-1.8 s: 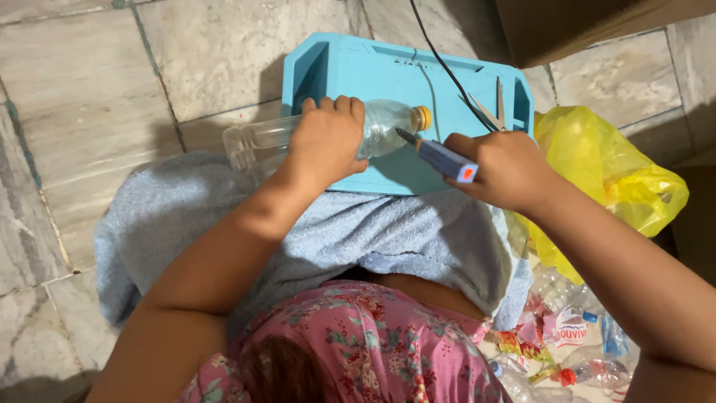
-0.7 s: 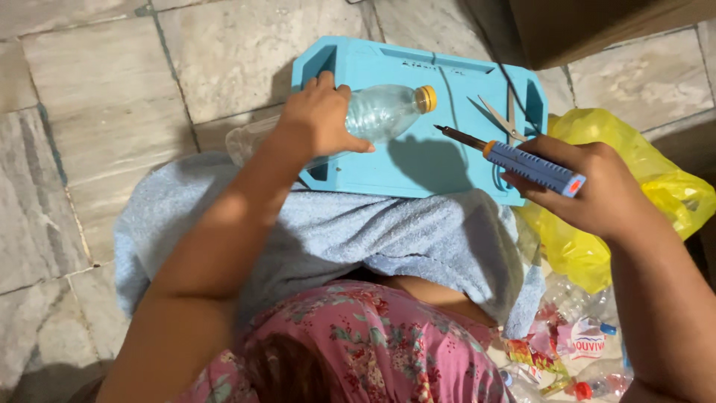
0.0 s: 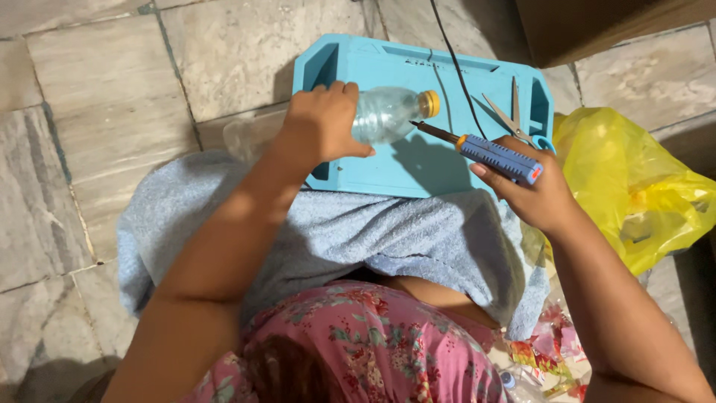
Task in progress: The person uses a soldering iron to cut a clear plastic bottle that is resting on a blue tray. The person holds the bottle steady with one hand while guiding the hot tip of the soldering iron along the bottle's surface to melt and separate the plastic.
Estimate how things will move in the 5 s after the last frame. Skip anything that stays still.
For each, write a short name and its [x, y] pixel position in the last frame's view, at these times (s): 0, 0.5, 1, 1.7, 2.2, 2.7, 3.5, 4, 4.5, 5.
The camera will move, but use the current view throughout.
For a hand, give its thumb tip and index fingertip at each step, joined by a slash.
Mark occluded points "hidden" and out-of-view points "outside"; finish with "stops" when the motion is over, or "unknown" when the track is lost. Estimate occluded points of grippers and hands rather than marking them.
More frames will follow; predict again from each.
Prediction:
blue-handled soldering iron: [475, 149] [471, 155] [471, 154] [461, 155] [454, 150] [449, 154] [443, 152] [441, 154] [442, 151] [449, 151]
right hand: [475, 172]/[485, 166] [471, 176]/[482, 173] [471, 176]/[481, 174] [465, 178]/[467, 168] [460, 176]/[456, 157] [455, 183]/[455, 157] [455, 180]/[457, 159] [460, 177]/[455, 152] [458, 177]/[459, 155] [467, 180]/[465, 153]

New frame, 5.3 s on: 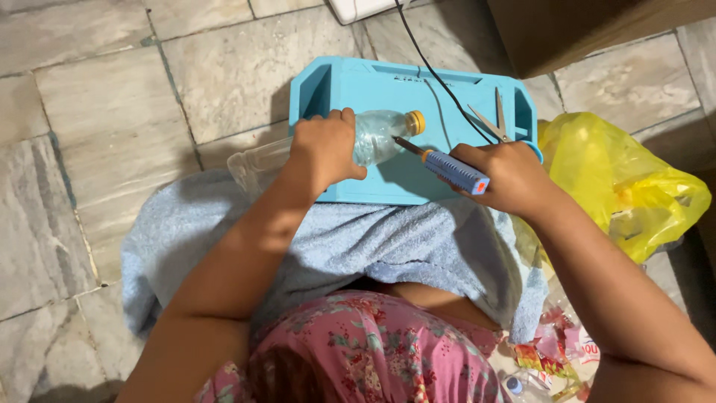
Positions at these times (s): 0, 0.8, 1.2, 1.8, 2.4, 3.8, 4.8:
blue-handled soldering iron: [440, 163] [437, 171] [438, 172] [442, 166] [439, 173] [433, 177] [434, 176]
left hand: [359, 175]/[341, 128] [358, 175]/[340, 127] [357, 176]/[339, 127] [360, 173]/[340, 123] [361, 175]/[361, 103] [357, 172]/[355, 108] [360, 169]/[353, 119]
right hand: [457, 184]/[457, 165] [466, 189]/[450, 163] [464, 189]/[451, 163] [452, 187]/[465, 171] [442, 194]/[455, 179] [434, 199]/[447, 182] [434, 199]/[442, 182]

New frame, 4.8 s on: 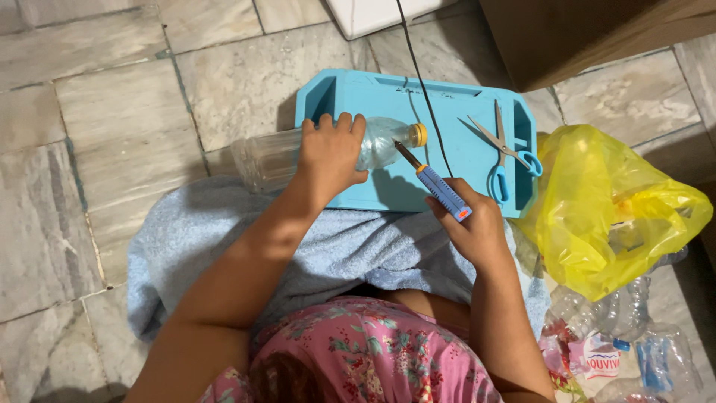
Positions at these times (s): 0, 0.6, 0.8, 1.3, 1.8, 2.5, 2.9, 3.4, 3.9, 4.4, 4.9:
clear plastic bottle with yellow cap: [328, 150] [334, 151] [337, 154] [333, 148] [330, 147] [329, 149] [330, 148] [345, 166] [325, 154] [323, 155] [337, 173]
blue-handled soldering iron: [431, 180] [437, 182] [439, 188] [477, 193] [454, 176] [452, 176] [451, 173] [481, 143] [452, 175] [454, 171] [450, 160]
left hand: [359, 174]/[353, 126] [364, 180]/[360, 129] [365, 184]/[362, 134] [369, 172]/[352, 119] [371, 174]/[351, 121] [367, 175]/[351, 125] [366, 172]/[354, 126] [377, 188]/[367, 144] [362, 177]/[347, 130] [359, 181]/[345, 136] [372, 195]/[360, 150]
right hand: [431, 202]/[438, 186] [435, 205]/[445, 191] [440, 210]/[449, 193] [479, 222]/[485, 209] [452, 194]/[456, 190] [452, 194]/[454, 192] [451, 194]/[455, 188] [471, 168]/[476, 163] [451, 195]/[453, 191] [454, 189]/[452, 180] [449, 182]/[454, 172]

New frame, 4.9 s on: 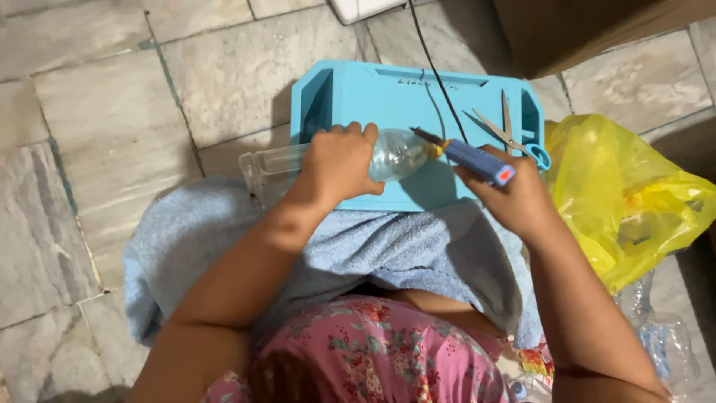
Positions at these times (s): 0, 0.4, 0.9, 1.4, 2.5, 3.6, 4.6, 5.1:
clear plastic bottle with yellow cap: [341, 165] [326, 153] [328, 153] [326, 155] [325, 156] [324, 154] [327, 134] [322, 152]
blue-handled soldering iron: [461, 153] [471, 171] [466, 170] [459, 166] [449, 158] [437, 163] [524, 154] [463, 164]
left hand: [377, 188]/[365, 141] [366, 177]/[352, 132] [366, 178]/[353, 132] [366, 180]/[353, 133] [365, 180]/[354, 134] [367, 181]/[355, 132] [371, 145]/[355, 104] [356, 177]/[343, 131]
right hand: [459, 176]/[464, 165] [472, 191]/[476, 189] [466, 190]/[469, 184] [461, 190]/[458, 173] [454, 182]/[450, 169] [451, 185]/[445, 163] [532, 184]/[528, 158] [466, 184]/[465, 170]

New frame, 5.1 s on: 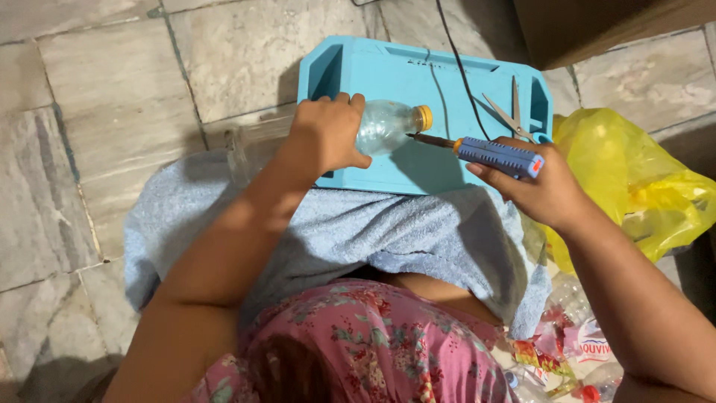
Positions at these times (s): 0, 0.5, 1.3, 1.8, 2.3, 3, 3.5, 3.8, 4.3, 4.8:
clear plastic bottle with yellow cap: [328, 135] [330, 142] [330, 144] [331, 145] [332, 144] [340, 135] [327, 121] [330, 128] [326, 134] [327, 134]
blue-handled soldering iron: [474, 151] [469, 149] [457, 143] [451, 146] [444, 150] [462, 137] [491, 128] [473, 136] [457, 148] [450, 147]
left hand: [361, 163]/[349, 114] [366, 165]/[353, 123] [369, 171]/[357, 124] [371, 173]/[358, 124] [372, 172]/[360, 123] [376, 164]/[363, 112] [372, 145]/[359, 82] [366, 153]/[354, 104] [366, 163]/[356, 113] [367, 162]/[359, 113]
right hand: [477, 172]/[476, 158] [470, 170]/[470, 154] [464, 167]/[461, 152] [459, 171]/[454, 154] [455, 173]/[452, 154] [477, 159]/[470, 136] [493, 154]/[489, 134] [476, 158]/[472, 142] [466, 171]/[458, 154] [461, 172]/[452, 151]

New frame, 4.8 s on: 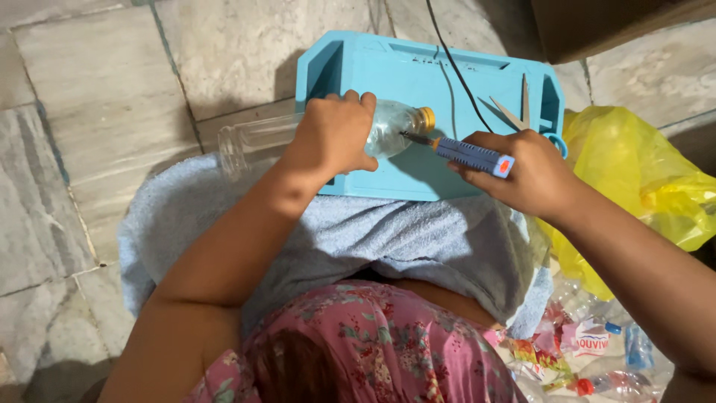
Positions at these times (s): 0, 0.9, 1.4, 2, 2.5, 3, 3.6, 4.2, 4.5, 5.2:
clear plastic bottle with yellow cap: [326, 135] [330, 134] [324, 135] [317, 146] [311, 147] [311, 148] stops
blue-handled soldering iron: [454, 151] [570, 137] [474, 163] [475, 156] [475, 159] [476, 162] [471, 166] [464, 165] [457, 169] [455, 167]
left hand: [367, 164]/[359, 113] [375, 161]/[366, 97] [366, 164]/[360, 97] [369, 176]/[356, 120] [363, 178]/[355, 119] [360, 178]/[355, 121] [356, 175]/[358, 122] [360, 179]/[361, 121] stops
right hand: [465, 177]/[456, 156] [581, 176]/[567, 147] [475, 184]/[483, 181] [475, 177]/[481, 177] [475, 178]/[474, 175] [475, 182]/[475, 178] [471, 188]/[473, 181] [468, 188]/[462, 170] [467, 195]/[458, 177] [456, 191]/[457, 179]

